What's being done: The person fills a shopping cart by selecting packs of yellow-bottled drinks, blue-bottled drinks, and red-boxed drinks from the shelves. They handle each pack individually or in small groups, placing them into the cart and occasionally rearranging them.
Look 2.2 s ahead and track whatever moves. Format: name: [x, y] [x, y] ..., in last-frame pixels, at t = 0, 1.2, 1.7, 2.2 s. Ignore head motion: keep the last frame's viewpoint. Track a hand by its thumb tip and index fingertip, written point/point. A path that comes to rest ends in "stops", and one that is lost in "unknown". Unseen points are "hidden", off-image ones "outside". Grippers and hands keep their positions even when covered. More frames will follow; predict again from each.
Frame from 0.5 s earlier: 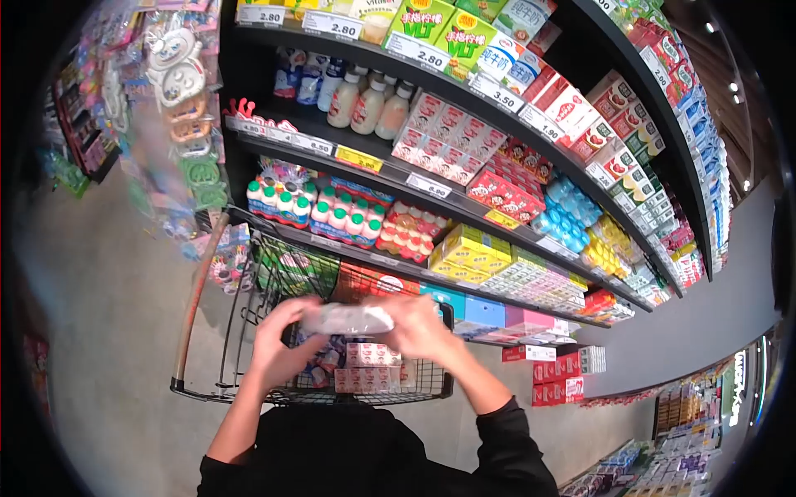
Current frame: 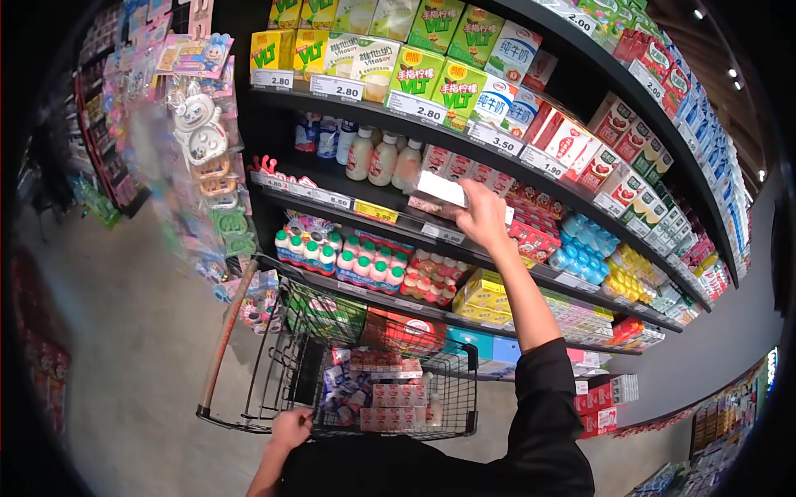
shrink-wrapped pack of red drink cartons: [458, 199] [448, 217] hidden hidden
left hand: [306, 421]/[307, 416] [306, 440]/[305, 438] stops
right hand: [456, 209]/[461, 189] [436, 279]/[445, 274] [401, 421]/[407, 414] [407, 415]/[414, 413]

